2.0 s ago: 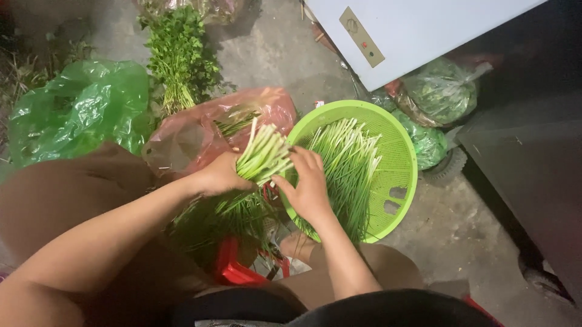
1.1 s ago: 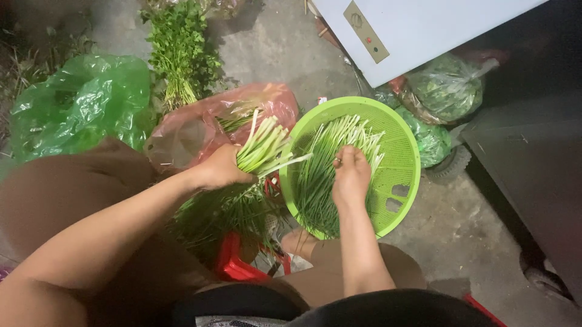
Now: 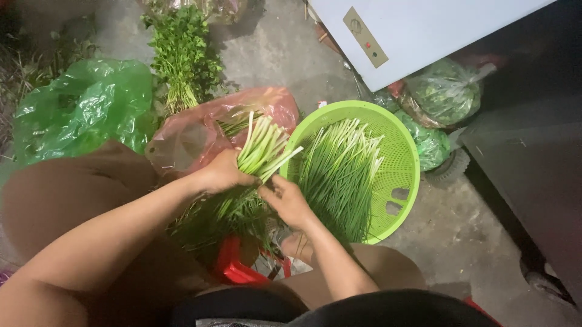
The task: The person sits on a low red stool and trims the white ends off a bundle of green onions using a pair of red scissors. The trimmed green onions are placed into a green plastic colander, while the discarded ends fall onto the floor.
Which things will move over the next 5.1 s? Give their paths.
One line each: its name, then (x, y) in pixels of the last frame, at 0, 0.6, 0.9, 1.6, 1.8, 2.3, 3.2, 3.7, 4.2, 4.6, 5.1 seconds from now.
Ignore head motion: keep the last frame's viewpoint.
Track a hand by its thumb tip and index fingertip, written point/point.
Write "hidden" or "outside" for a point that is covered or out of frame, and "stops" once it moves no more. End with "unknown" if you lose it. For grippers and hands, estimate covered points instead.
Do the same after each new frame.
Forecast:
single green onion: hidden hidden (278, 176) (277, 175) (280, 173) (272, 165) (278, 177) (281, 172) (272, 171) hidden hidden
left hand: (259, 184)/(260, 167) (267, 183)/(266, 168) (266, 185)/(266, 169) (268, 184)/(266, 168) (270, 184)/(269, 166) (259, 177)/(257, 161) (262, 189)/(263, 172) (261, 183)/(259, 171) (259, 181)/(258, 166) (263, 185)/(269, 176) (256, 176)/(258, 169)
right hand: (261, 194)/(262, 187) (301, 160)/(302, 155) (286, 168)/(283, 168) (282, 176)/(277, 167) (275, 175)/(277, 166) (307, 165)/(303, 160) (293, 171)/(292, 170) (324, 154)/(321, 154) (262, 191)/(269, 176) (329, 158)/(346, 160) (315, 158)/(308, 163)

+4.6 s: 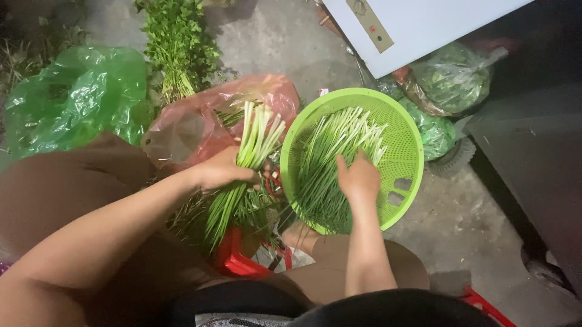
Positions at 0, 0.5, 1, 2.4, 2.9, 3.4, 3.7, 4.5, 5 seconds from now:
bunch of green onions: (246, 165) (239, 160) (239, 152) (247, 158) (244, 156) (247, 159) (247, 158) (247, 172) (247, 165)
left hand: (262, 178)/(268, 168) (254, 169)/(256, 161) (252, 165)/(251, 151) (264, 172)/(262, 159) (257, 172)/(256, 156) (259, 175)/(259, 160) (259, 175)/(259, 158) (267, 183)/(273, 172) (272, 171)/(270, 162)
right hand: (330, 149)/(347, 151) (315, 150)/(307, 155) (285, 164)/(280, 170) (288, 161)/(285, 163) (339, 142)/(331, 144) (289, 158)/(289, 151) (322, 145)/(312, 151) (313, 151)/(325, 144) (287, 161)/(279, 156)

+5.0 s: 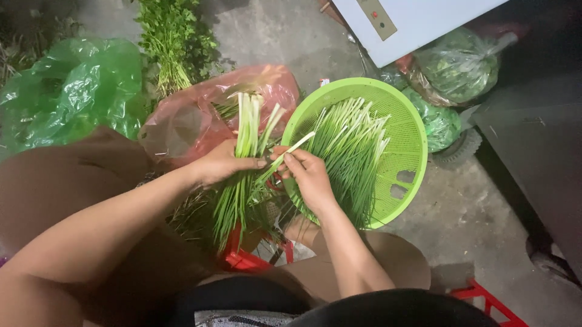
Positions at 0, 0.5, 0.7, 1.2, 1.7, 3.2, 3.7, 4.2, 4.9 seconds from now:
bunch of green onions: (244, 160) (244, 154) (243, 152) (246, 157) (243, 161) (236, 148) (243, 155) stops
single green onion: (276, 163) (269, 154) (269, 151) (268, 161) hidden hidden hidden hidden hidden
single green onion: hidden hidden hidden hidden hidden (266, 150) (272, 160) stops
left hand: (269, 166)/(268, 156) (259, 166)/(257, 153) (257, 164)/(253, 152) (262, 171)/(260, 157) (264, 175)/(267, 162) (253, 160)/(250, 150) (259, 170)/(260, 155) (255, 169)/(253, 156) (258, 165)/(259, 151)
right hand: (284, 155)/(277, 150) (306, 148)/(300, 148) (347, 137)/(341, 134) (269, 168)/(270, 162) (325, 143)/(340, 140) (318, 150)/(314, 154) (302, 147)/(302, 145) (303, 168)/(302, 172) (272, 191)/(273, 191)

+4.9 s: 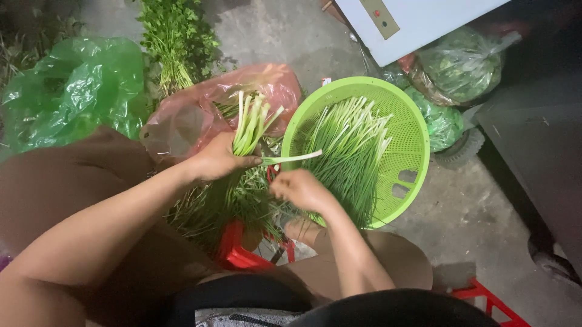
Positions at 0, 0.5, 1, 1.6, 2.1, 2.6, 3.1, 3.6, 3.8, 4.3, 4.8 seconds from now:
bunch of green onions: (243, 150) (242, 146) (244, 150) (237, 145) (227, 134) (241, 154) (250, 170) (216, 128) (222, 128) (253, 151) (239, 142)
single green onion: (273, 161) (273, 163) (275, 172) (272, 175) (264, 142) (315, 168) hidden hidden hidden hidden hidden
single green onion: hidden hidden hidden hidden hidden hidden (277, 155) (330, 140) (297, 155) hidden hidden
single green onion: hidden hidden hidden hidden hidden hidden hidden hidden hidden (278, 157) (265, 144)
left hand: (259, 163)/(260, 149) (257, 162)/(257, 146) (256, 169)/(257, 155) (256, 154)/(256, 145) (250, 139)/(247, 132) (259, 163)/(261, 152) (269, 183)/(275, 170) (236, 134)/(233, 127) (250, 136)/(241, 125) (267, 167)/(265, 153) (251, 159)/(249, 150)
right hand: (274, 189)/(275, 188) (304, 161)/(301, 160) (296, 168)/(294, 172) (284, 186)/(285, 192) (314, 153)/(309, 159) (334, 144)/(325, 149) (275, 159)/(274, 153) (361, 134)/(353, 123) (325, 142)/(317, 131) (287, 159)/(284, 163) (311, 155)/(309, 155)

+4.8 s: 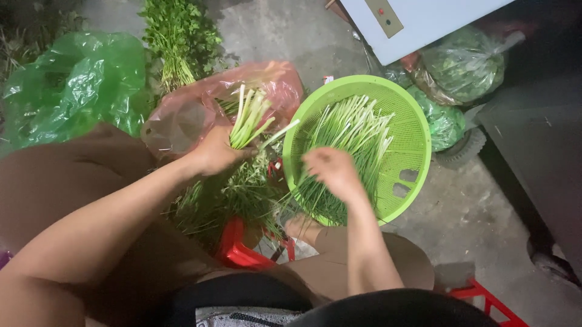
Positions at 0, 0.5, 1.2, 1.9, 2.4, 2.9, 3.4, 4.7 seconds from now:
bunch of green onions: (240, 141) (248, 159) (243, 149) (245, 159) (247, 160) (251, 156) (240, 145) (246, 150)
single green onion: (266, 143) (276, 165) (267, 149) hidden hidden hidden hidden hidden
left hand: (253, 157)/(250, 149) (269, 172)/(267, 168) (258, 164)/(255, 155) (259, 168)/(273, 153) (265, 167)/(268, 155) (269, 169)/(270, 155) (258, 156)/(258, 142) (250, 160)/(252, 147)
right hand: (312, 154)/(311, 154) (287, 158)/(283, 156) (302, 164)/(301, 169) (360, 135)/(374, 133) (288, 154)/(285, 155) (288, 155)/(286, 159) (352, 137)/(347, 135) (294, 160)/(293, 161)

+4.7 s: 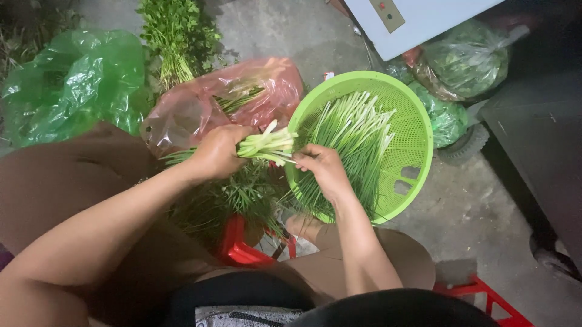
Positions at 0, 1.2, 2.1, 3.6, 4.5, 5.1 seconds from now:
bunch of green onions: (247, 147) (243, 148) (243, 151) (241, 149) (234, 119) (253, 133)
single green onion: (273, 157) (352, 149) hidden hidden hidden hidden
left hand: (251, 158)/(253, 144) (263, 156)/(265, 144) (262, 155)/(268, 147) (254, 163)/(260, 153) (254, 101)/(253, 80) (290, 143)/(286, 127)
right hand: (295, 158)/(295, 158) (377, 132)/(371, 134) (322, 138)/(317, 146) (330, 146)/(339, 134) (365, 120)/(362, 118) (302, 114)/(305, 122)

